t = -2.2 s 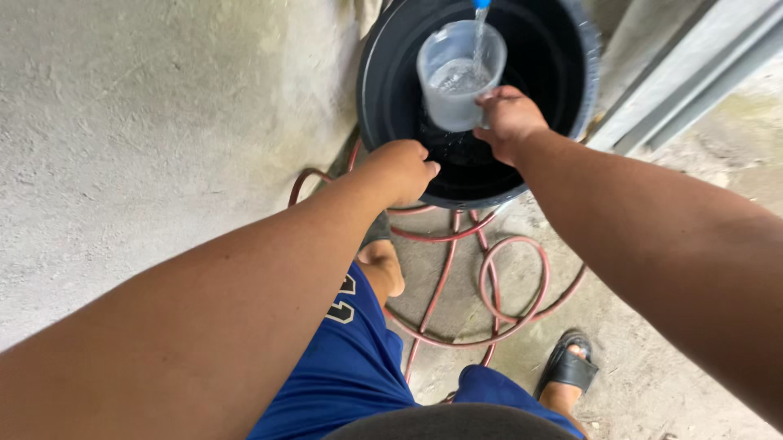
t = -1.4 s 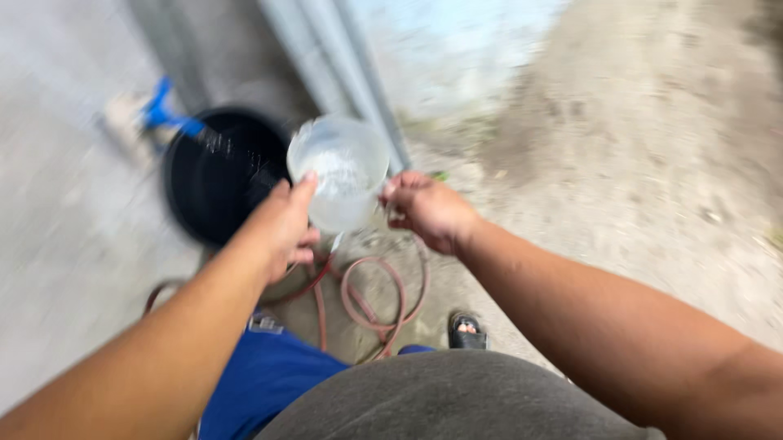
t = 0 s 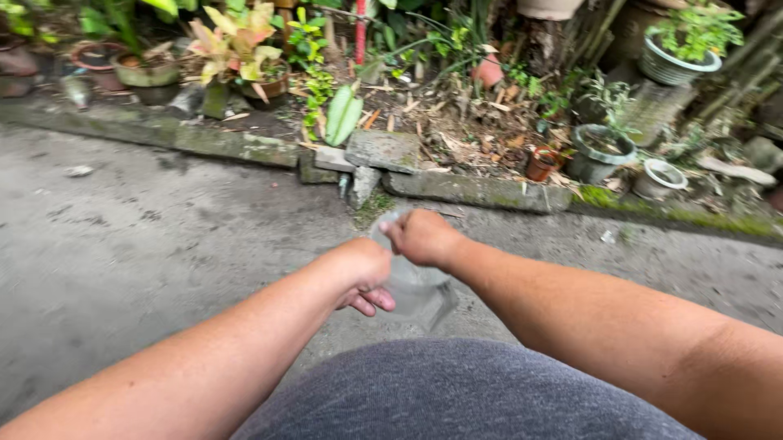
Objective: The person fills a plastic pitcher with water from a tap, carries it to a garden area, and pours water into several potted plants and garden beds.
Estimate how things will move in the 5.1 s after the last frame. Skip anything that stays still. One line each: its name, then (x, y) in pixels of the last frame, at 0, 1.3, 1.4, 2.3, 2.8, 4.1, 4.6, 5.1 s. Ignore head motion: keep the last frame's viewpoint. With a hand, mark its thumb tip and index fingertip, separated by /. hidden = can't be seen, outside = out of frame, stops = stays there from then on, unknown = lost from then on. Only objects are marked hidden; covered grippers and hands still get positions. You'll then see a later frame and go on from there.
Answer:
translucent plastic pitcher: (410, 271) (528, 52) (538, 44) outside outside outside outside outside
left hand: (383, 264)/(392, 274) (511, 45)/(515, 55) (523, 31)/(522, 43) outside outside outside outside outside
right hand: (383, 230)/(397, 245) (548, 42)/(550, 55) (557, 28)/(555, 38) outside outside outside outside outside

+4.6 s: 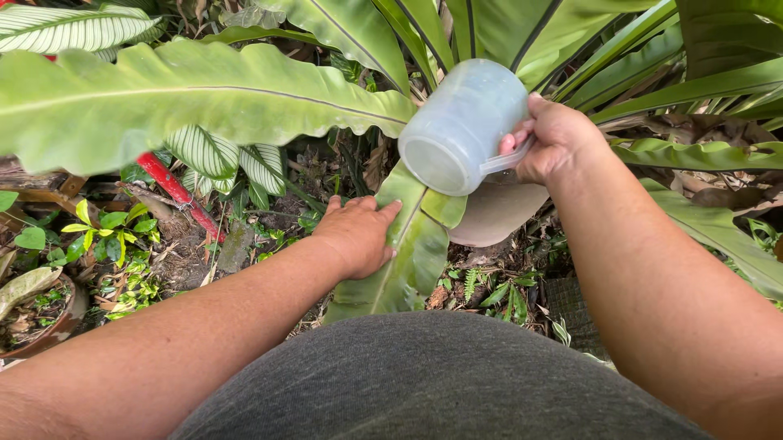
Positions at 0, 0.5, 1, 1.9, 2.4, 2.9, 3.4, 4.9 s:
translucent plastic pitcher: (462, 127) (434, 153) (386, 184) (382, 185) (444, 121) (399, 181) (338, 235) outside
long wavy green fern frond: (401, 251) (394, 273) (361, 305) (377, 297) (393, 269) (385, 296) (402, 327) hidden
left hand: (392, 254)/(397, 199) (394, 254)/(387, 207) (376, 249)/(383, 223) (380, 250)/(384, 225) (375, 256)/(387, 210) (361, 287)/(362, 230) (300, 366)/(271, 309) outside
right hand: (537, 94)/(526, 106) (506, 98)/(500, 118) (475, 130)/(461, 156) (482, 131)/(468, 158) (523, 116)/(506, 121) (467, 125)/(457, 152) (371, 187)/(375, 209) outside

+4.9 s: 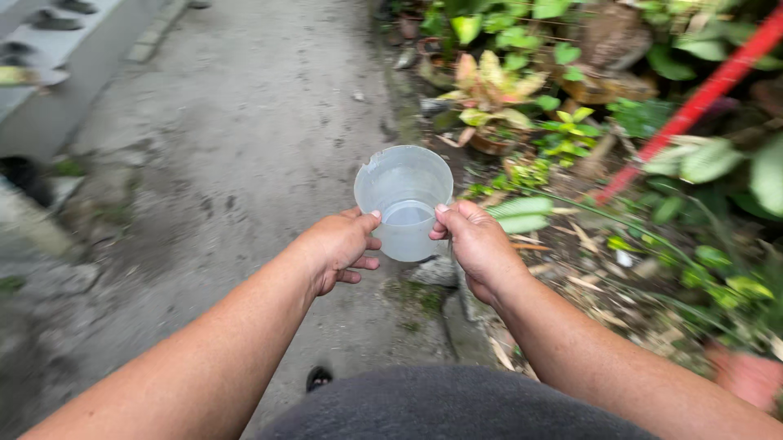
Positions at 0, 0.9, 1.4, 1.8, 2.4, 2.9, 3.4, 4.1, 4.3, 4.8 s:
translucent plastic pitcher: (404, 202) outside outside outside hidden hidden hidden hidden hidden hidden
left hand: (378, 215)/(378, 216) outside outside outside outside unknown
right hand: (441, 209)/(439, 226) outside outside outside outside unknown

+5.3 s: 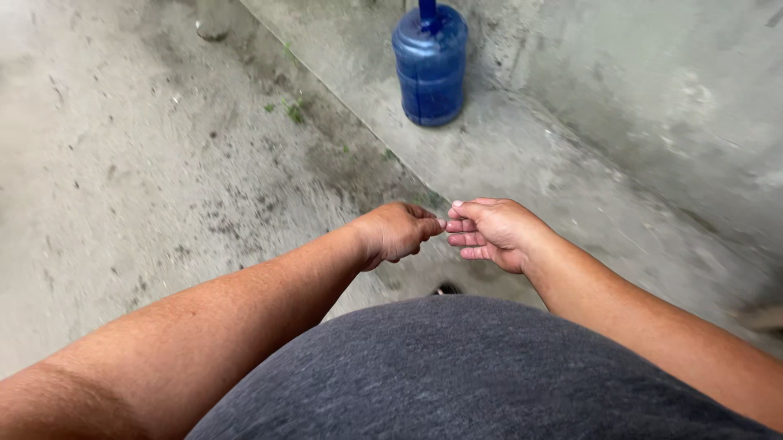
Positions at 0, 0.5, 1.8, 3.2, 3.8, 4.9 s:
large blue water jug: (429, 65) (429, 65) (438, 73) (472, 344) outside outside
left hand: (443, 225)/(434, 226) (439, 44)/(434, 63) (448, 23)/(441, 24) (569, 239)/(573, 225) outside unknown
right hand: (455, 205)/(448, 215) (450, 34)/(447, 47) (466, 33)/(459, 45) outside/(384, 388) outside unknown

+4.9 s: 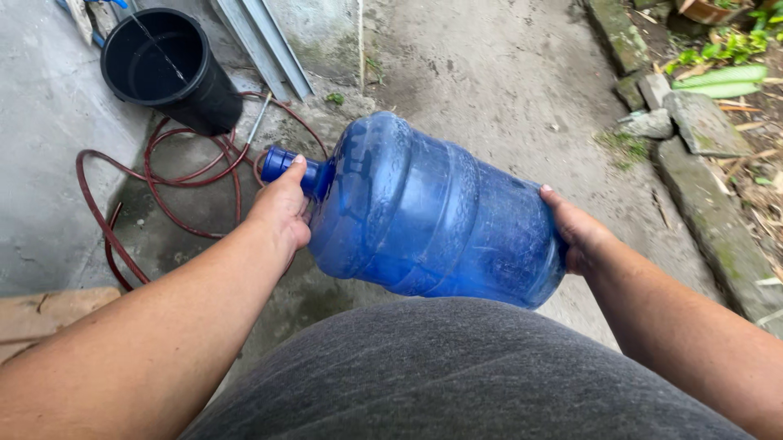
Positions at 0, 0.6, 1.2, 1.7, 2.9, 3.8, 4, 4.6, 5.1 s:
large blue water jug: (428, 214) (341, 79) (254, 31) outside outside outside outside outside outside
left hand: (302, 155)/(317, 170) (242, 48)/(255, 67) (189, 22)/(211, 34) outside/(160, 9) (156, 7)/(163, 14) outside/(150, 3) outside/(146, 1) stops
right hand: (542, 187)/(515, 218) (418, 46)/(411, 80) outside/(334, 20) outside outside outside outside outside outside

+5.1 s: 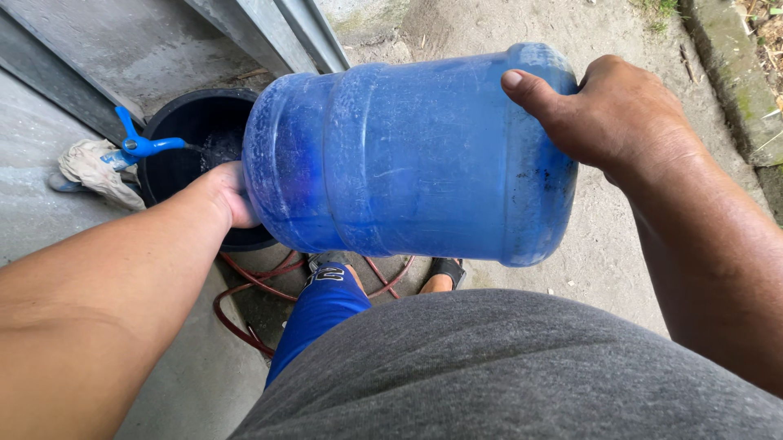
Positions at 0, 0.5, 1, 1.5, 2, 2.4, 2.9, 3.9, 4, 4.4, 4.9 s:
large blue water jug: (407, 156) (405, 155) (414, 143) (412, 138) (410, 137) (409, 133) (406, 129) (434, 171) (444, 173) (576, 151) (708, 74)
left hand: (289, 162)/(308, 168) (285, 154)/(305, 161) (293, 154)/(318, 162) (294, 154)/(316, 164) (294, 155)/(317, 163) (296, 152)/(315, 162) (293, 147)/(315, 155) (311, 137)/(313, 148) (334, 111)/(328, 128) (627, 76)/(584, 61) (747, 68)/(743, 24)
right hand: (517, 84)/(579, 114) (521, 86)/(594, 109) (529, 55)/(610, 85) (520, 45)/(585, 46) (518, 44)/(589, 56) (517, 38)/(580, 37) (504, 28)/outside (550, 166)/(538, 189) (555, 184)/(536, 205) (620, 193)/(602, 206) (772, 39)/(737, 59)

